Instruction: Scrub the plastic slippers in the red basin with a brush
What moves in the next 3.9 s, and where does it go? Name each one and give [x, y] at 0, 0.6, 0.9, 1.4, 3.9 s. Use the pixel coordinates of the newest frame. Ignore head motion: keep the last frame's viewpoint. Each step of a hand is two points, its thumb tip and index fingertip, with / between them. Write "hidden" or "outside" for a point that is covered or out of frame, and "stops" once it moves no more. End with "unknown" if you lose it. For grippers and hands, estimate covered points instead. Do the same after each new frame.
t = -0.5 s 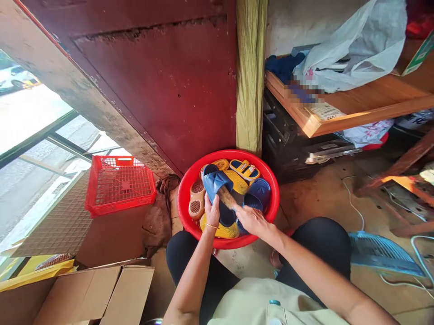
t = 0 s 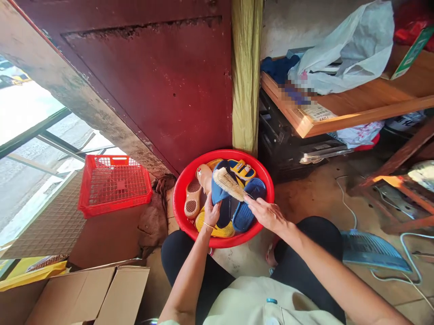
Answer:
wooden scrub brush: [231, 185] [251, 175] [254, 181] [247, 182] [216, 194]
blue plastic slipper: [222, 191] [251, 211] [246, 213] [243, 206] [242, 204]
yellow slipper with textured sole: [216, 227] [216, 227] [216, 227] [216, 227] [196, 199]
left hand: [221, 199]/[216, 190] [250, 201]/[244, 189] [244, 213]/[236, 201] [244, 214]/[238, 207] [199, 187]/[208, 188]
right hand: [255, 208]/[249, 198] [266, 200]/[264, 189] [262, 201]/[261, 191] [255, 201]/[253, 191] [234, 216]/[228, 205]

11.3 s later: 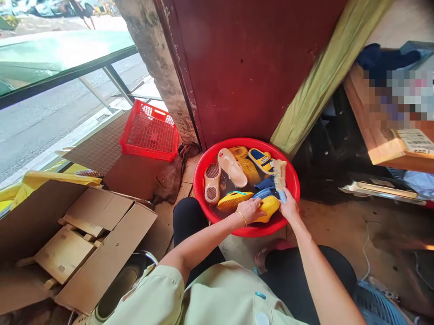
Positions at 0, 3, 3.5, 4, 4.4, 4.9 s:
wooden scrub brush: [279, 177] [229, 189] [244, 182] [244, 181] [239, 177] [245, 180]
yellow slipper with textured sole: [267, 209] [257, 215] stops
yellow cartoon clog: [235, 200] [235, 180] [218, 170] [227, 175] [227, 176] [234, 180]
left hand: [266, 215]/[261, 205] [225, 174]/[237, 176] [209, 170]/[219, 167] [217, 172]/[223, 173] [219, 173]/[225, 175] [235, 184]/[233, 175]
right hand: [277, 200]/[282, 188] [238, 214]/[235, 199] [250, 198]/[249, 190] [246, 196]/[242, 194] [246, 199]/[243, 189] [256, 201]/[253, 188]

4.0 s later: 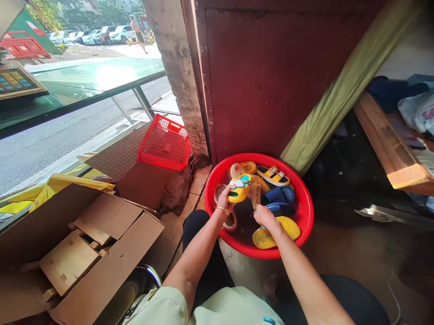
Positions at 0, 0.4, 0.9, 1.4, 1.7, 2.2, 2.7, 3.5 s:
wooden scrub brush: [256, 196] [252, 191] [259, 195] [288, 184] [299, 192] [278, 203] [282, 204] [265, 193]
yellow cartoon clog: [239, 189] [240, 191] [248, 194] [264, 190] [280, 222] [281, 227] stops
beige plastic sandal: [226, 208] [226, 208] [226, 208] [226, 208] [226, 208] [228, 206] [231, 199] [249, 199]
left hand: [230, 186]/[235, 186] [232, 186]/[237, 189] [249, 199]/[246, 189] [253, 206]/[252, 192] [264, 227]/[266, 214] [237, 201]/[224, 191] [233, 198]/[225, 186] [245, 197]/[247, 190]
right hand: [258, 213]/[254, 209] [259, 215]/[256, 204] [270, 218]/[267, 204] [292, 212]/[292, 199] [298, 226]/[299, 211] [284, 233]/[284, 217] [287, 233]/[287, 218] [274, 225]/[271, 209]

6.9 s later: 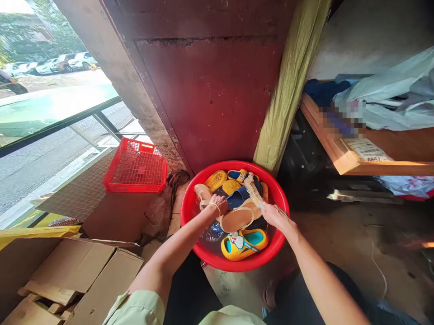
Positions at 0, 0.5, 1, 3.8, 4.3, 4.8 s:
wooden scrub brush: [254, 191] [258, 198] [265, 200] [236, 227] [242, 192] [261, 187]
yellow cartoon clog: [231, 187] [231, 187] [228, 180] [216, 197] [228, 208] [240, 218]
right hand: [264, 211]/[259, 203] [271, 216]/[264, 206] [274, 218]/[268, 211] [258, 247]/[246, 234] [249, 222]/[244, 208] [264, 213]/[262, 199]

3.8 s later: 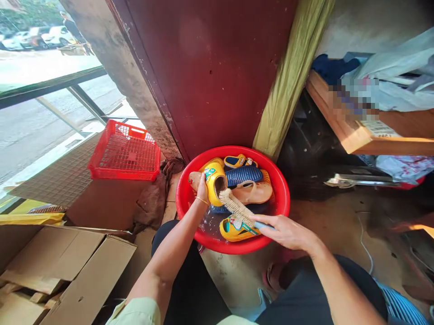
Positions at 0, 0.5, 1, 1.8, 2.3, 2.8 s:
wooden scrub brush: [237, 209] [243, 174] [264, 169] [247, 183] [246, 183] [244, 178]
yellow cartoon clog: [215, 181] [227, 192] [241, 201] stops
left hand: [205, 171]/[217, 173] [221, 180]/[230, 183] [240, 190]/[243, 186] [222, 170]/[221, 167] [216, 177]/[212, 164] unknown
right hand: [261, 228]/[248, 216] [251, 204]/[245, 191] [266, 195]/[265, 182] [260, 208]/[253, 194] [263, 208]/[253, 195] [257, 203]/[251, 189]

